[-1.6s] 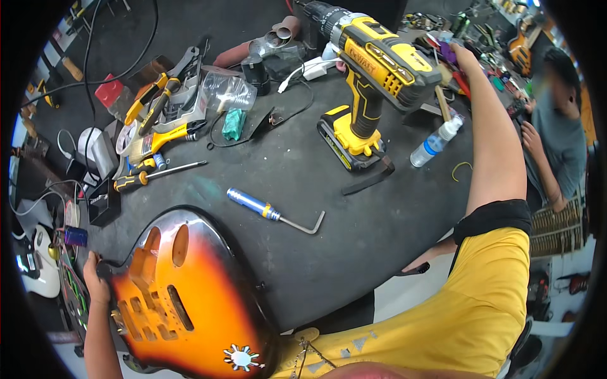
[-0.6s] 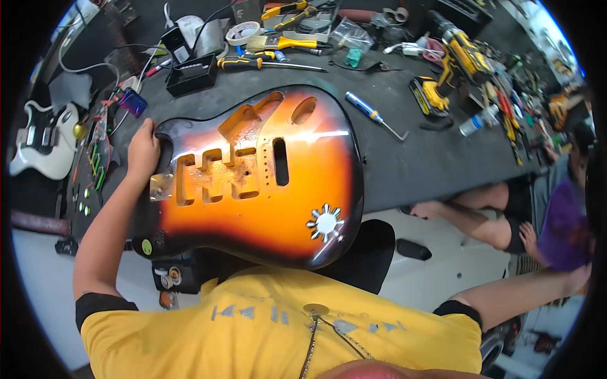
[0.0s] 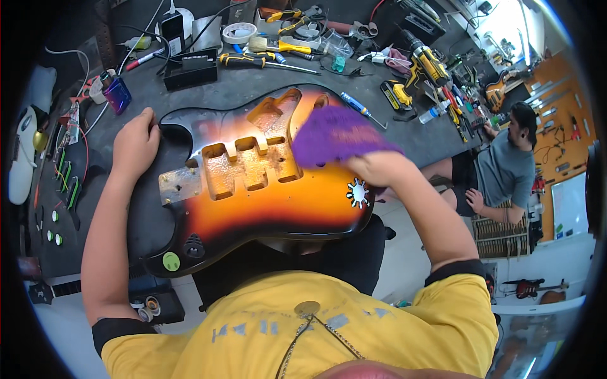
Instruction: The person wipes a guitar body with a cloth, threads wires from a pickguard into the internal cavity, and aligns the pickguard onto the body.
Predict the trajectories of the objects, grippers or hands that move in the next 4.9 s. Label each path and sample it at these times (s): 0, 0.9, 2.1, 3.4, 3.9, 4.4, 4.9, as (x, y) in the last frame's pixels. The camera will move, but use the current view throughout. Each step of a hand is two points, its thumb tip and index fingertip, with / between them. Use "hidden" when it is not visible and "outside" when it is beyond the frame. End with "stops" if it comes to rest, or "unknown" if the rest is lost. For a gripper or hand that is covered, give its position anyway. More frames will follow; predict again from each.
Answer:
purple cloth: (340, 137) (328, 142) (243, 111) (199, 185) (277, 211) (297, 191) (343, 123)
right hand: (340, 163)/(338, 158) (332, 164)/(314, 149) (245, 137)/(246, 141) (212, 260)/(202, 236) (301, 291)/(278, 257) (306, 242)/(309, 219) (310, 167)/(333, 132)

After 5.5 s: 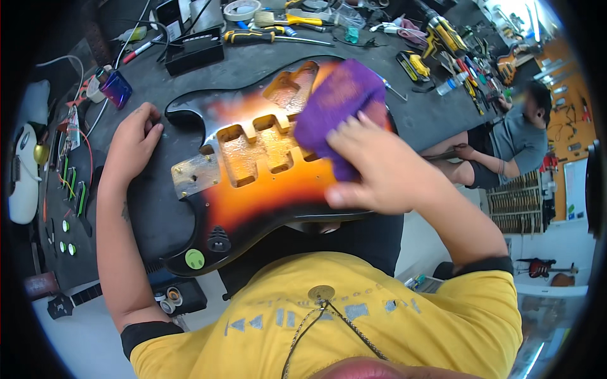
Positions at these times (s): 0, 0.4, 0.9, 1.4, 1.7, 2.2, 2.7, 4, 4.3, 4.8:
purple cloth: (340, 104) (334, 93) (338, 99) (347, 88) (347, 89) (379, 132) (382, 142) (327, 192) (314, 271) (143, 195)
left hand: (158, 128)/(153, 118) (160, 125)/(155, 116) (159, 126)/(153, 116) (158, 126)/(153, 117) (161, 126)/(155, 117) (162, 126)/(157, 114) (162, 124)/(159, 112) (166, 128)/(161, 115) (297, 289)/(294, 197) (167, 203)/(149, 177)
right hand: (329, 201)/(335, 135) (320, 175)/(331, 106) (323, 192)/(337, 121) (333, 161)/(342, 104) (332, 145)/(335, 105) (383, 209)/(367, 146) (368, 233)/(378, 152) (354, 241)/(344, 238) (339, 259)/(317, 254) (288, 227)/(284, 220)

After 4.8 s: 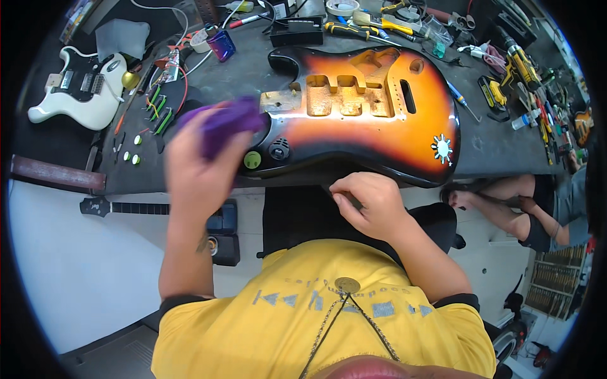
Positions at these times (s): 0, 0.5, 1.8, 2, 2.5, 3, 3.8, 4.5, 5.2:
purple cloth: (226, 123) (261, 114) (305, 124) (338, 114) (362, 87) (374, 74) (515, 204) (485, 140) (486, 139)
left hand: (244, 134)/(235, 112) (277, 143)/(276, 118) (354, 171)/(349, 133) (398, 164)/(397, 126) (406, 135)/(394, 104) (402, 105)/(392, 80) (406, 246)/(442, 230) (194, 111)/(187, 92) (183, 108)/(176, 99)
right hand: (340, 197)/(338, 189) (340, 198)/(338, 193) (337, 204)/(340, 192) (337, 206)/(338, 192) (361, 222)/(359, 217) (374, 226)/(373, 221) (527, 186)/(523, 175) (483, 150)/(499, 141) (483, 149)/(499, 141)

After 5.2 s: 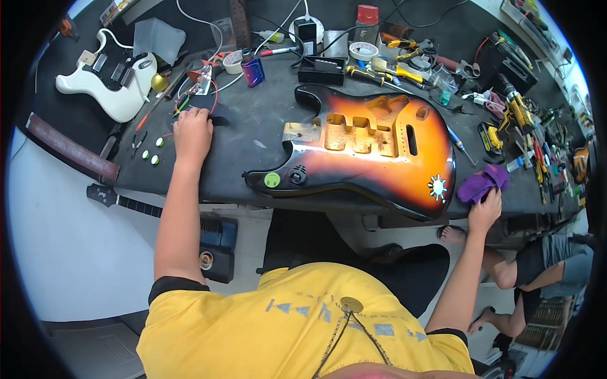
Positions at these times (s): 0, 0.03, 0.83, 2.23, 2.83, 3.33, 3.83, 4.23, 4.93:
black wired pickguard with green pickups: (193, 102) (192, 102) (171, 84) (421, 264) (442, 292) (419, 270) (458, 291) (473, 267) (432, 226)
left hand: (210, 122)/(205, 111) (209, 121)/(204, 113) (116, 77)/(122, 69) (384, 214)/(385, 165) (437, 296)/(449, 263) (446, 256)/(445, 226) (464, 274)/(446, 238) (495, 266)/(475, 210) (490, 200)/(455, 179)
right hand: (479, 192)/(495, 185) (479, 192)/(494, 184) (484, 195)/(498, 186) (419, 289)/(415, 287) (421, 300)/(423, 297) (451, 283)/(453, 282) (483, 300)/(488, 289) (483, 274)/(495, 261) (435, 228)/(439, 210)

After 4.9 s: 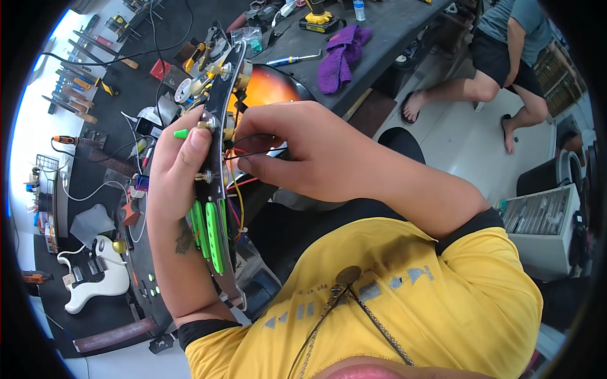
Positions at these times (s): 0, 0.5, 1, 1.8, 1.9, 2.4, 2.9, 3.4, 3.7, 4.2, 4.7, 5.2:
black wired pickguard with green pickups: (216, 180) (183, 183) (142, 173) (121, 178) (125, 174) (139, 176) (140, 181) (125, 184) (118, 177) (116, 182) (132, 177) (125, 180)
left hand: (203, 123)/(229, 120) (166, 136)/(180, 128) (142, 145)/(156, 129) (93, 148)/(108, 139) (97, 144)/(112, 135) (93, 141)/(111, 136) (76, 163)/(94, 148) (79, 162)/(95, 145) (86, 151)/(107, 143) (85, 152)/(102, 140) (97, 144)/(106, 137) (93, 153)/(94, 139)
right hand: (252, 165)/(245, 150) (239, 147)/(239, 142) (198, 148)/(199, 145) (259, 83)/(258, 82) (264, 77)/(264, 76) (263, 70)/(263, 69) (224, 77)/(223, 76) (221, 107)/(218, 105) (160, 126)/(156, 115) (175, 130)/(176, 123) (226, 96)/(221, 91) (237, 112)/(231, 108)

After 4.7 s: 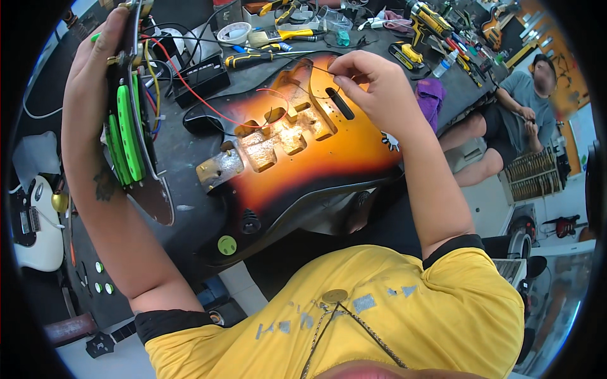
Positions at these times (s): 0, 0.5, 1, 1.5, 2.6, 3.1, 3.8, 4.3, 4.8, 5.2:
sunburst guitar body: (299, 144) (299, 144) (299, 144) (299, 144) (299, 144) (299, 144) (298, 139) (297, 123) (298, 109) (295, 110)
black wired pickguard with green pickups: (133, 109) (122, 109) (112, 121) (120, 117) (130, 118) (137, 116) (151, 117) (176, 121) (161, 96) (161, 90)
left hand: (115, 18)/(127, 23) (101, 27)/(113, 12) unknown
right hand: (340, 78)/(336, 68) (341, 103)/(337, 94) (337, 101)/(323, 89) (331, 99)/(317, 89) (324, 101)/(314, 87) (317, 104)/(307, 86) (390, 192)/(386, 148) (407, 158)/(396, 116) (385, 132)/(413, 102) (341, 145)/(335, 129)

